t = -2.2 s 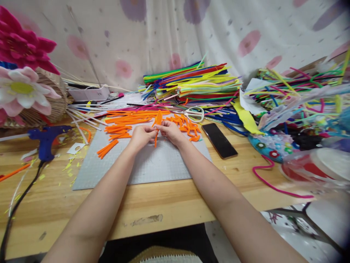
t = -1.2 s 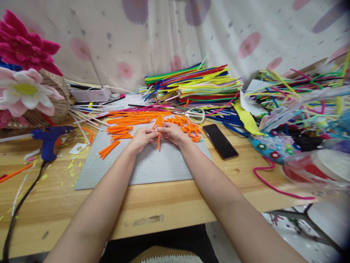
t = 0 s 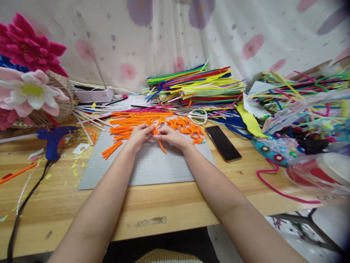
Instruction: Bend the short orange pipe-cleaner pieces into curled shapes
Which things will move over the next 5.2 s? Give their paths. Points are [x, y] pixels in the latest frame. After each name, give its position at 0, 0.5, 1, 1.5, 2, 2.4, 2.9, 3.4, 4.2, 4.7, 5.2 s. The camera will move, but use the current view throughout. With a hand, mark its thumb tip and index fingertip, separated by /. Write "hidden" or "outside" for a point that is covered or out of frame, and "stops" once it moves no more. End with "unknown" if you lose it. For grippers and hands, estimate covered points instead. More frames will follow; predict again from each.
right hand: [154, 137]/[161, 139] [155, 137]/[162, 137] [154, 136]/[154, 141] [154, 131]/[156, 136] [153, 135]/[155, 140] [152, 136]/[155, 141] [151, 135]/[151, 139] [152, 133]/[154, 137] [156, 134]/[156, 138] [156, 134]/[152, 140] [150, 138]/[149, 142]

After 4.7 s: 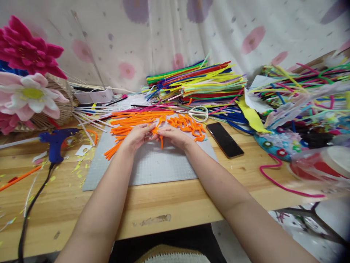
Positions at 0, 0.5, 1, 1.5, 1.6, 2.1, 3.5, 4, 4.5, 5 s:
right hand: [157, 133]/[154, 139] [151, 137]/[151, 141] [152, 134]/[152, 140] [153, 134]/[154, 140] [154, 133]/[154, 138] [159, 131]/[160, 134] [157, 131]/[158, 132] stops

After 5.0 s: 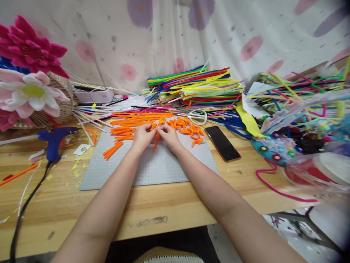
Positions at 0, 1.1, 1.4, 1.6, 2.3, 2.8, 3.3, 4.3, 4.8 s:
left hand: [157, 129]/[156, 131] [155, 124]/[149, 131] [155, 125]/[151, 131] [155, 126]/[151, 131] [158, 129]/[152, 133] [160, 129]/[153, 134] [151, 125]/[150, 130] [160, 127]/[161, 132] [160, 131]/[159, 131]
right hand: [158, 130]/[159, 132] [150, 137]/[151, 144] [150, 134]/[148, 140] [150, 135]/[151, 140] [152, 136]/[153, 142] [152, 136]/[152, 141] [152, 133]/[154, 144] [161, 125]/[166, 127] [161, 127]/[163, 129]

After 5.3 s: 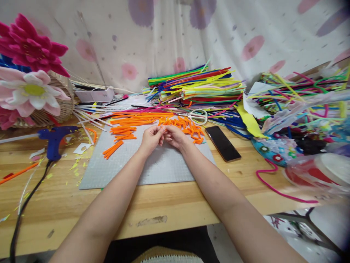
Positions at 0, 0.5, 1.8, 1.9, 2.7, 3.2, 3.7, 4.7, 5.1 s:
orange pipe-cleaner petal shape with two tails: [163, 126] [162, 126] [154, 133] [152, 133] [156, 134] [156, 133] [157, 132] [151, 133] [153, 130]
left hand: [167, 128]/[162, 134] [161, 125]/[159, 132] [151, 129]/[147, 132] [150, 126]/[146, 129] [158, 129]/[154, 127] [155, 130]/[155, 128] [157, 130]/[156, 128] [150, 117]/[150, 125] [156, 126]/[155, 128]
right hand: [160, 127]/[166, 130] [162, 121]/[164, 127] [159, 131]/[160, 134] [156, 134]/[158, 138] [156, 133]/[157, 136] [158, 132]/[158, 133] [158, 132]/[160, 132] [149, 136]/[151, 140] [152, 136]/[153, 140]

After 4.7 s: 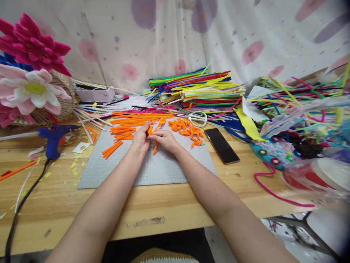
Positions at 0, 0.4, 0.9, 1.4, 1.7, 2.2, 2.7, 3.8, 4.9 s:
orange pipe-cleaner petal shape with two tails: [151, 134] [153, 131] [153, 131] [153, 129] [155, 129] [162, 123] [163, 124] [164, 126] [158, 121]
left hand: [150, 118]/[150, 126] [157, 127]/[155, 129] [160, 130]/[156, 132] [161, 131]/[156, 132] [157, 124]/[155, 129] [150, 122]/[151, 123] [149, 125]/[145, 127] [165, 137]/[162, 139] [159, 132]/[158, 133]
right hand: [149, 137]/[150, 141] [152, 137]/[153, 141] [153, 138]/[152, 142] [154, 137]/[153, 141] [153, 134]/[154, 138] [162, 128]/[161, 128] [164, 125]/[165, 126] [166, 124]/[165, 127] [157, 128]/[158, 129]

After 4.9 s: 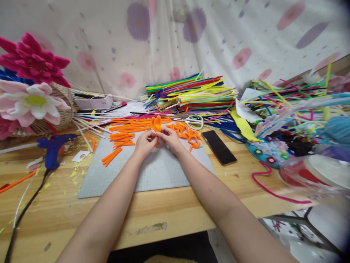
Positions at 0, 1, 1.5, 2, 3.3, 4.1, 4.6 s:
orange pipe-cleaner petal shape with two tails: [156, 126] [152, 127] [153, 127] [153, 128] [153, 126] [160, 131] [159, 133]
left hand: [158, 137]/[157, 138] [154, 130]/[160, 132] [157, 134]/[159, 132] [158, 136]/[161, 132] [154, 130]/[154, 134] [153, 139]/[153, 136] [110, 150]/[115, 149]
right hand: [156, 134]/[157, 134] [156, 135]/[154, 135] [157, 136]/[157, 136] [157, 137]/[156, 138] [170, 126]/[166, 139] [161, 140]/[162, 148] [160, 143]/[162, 150]

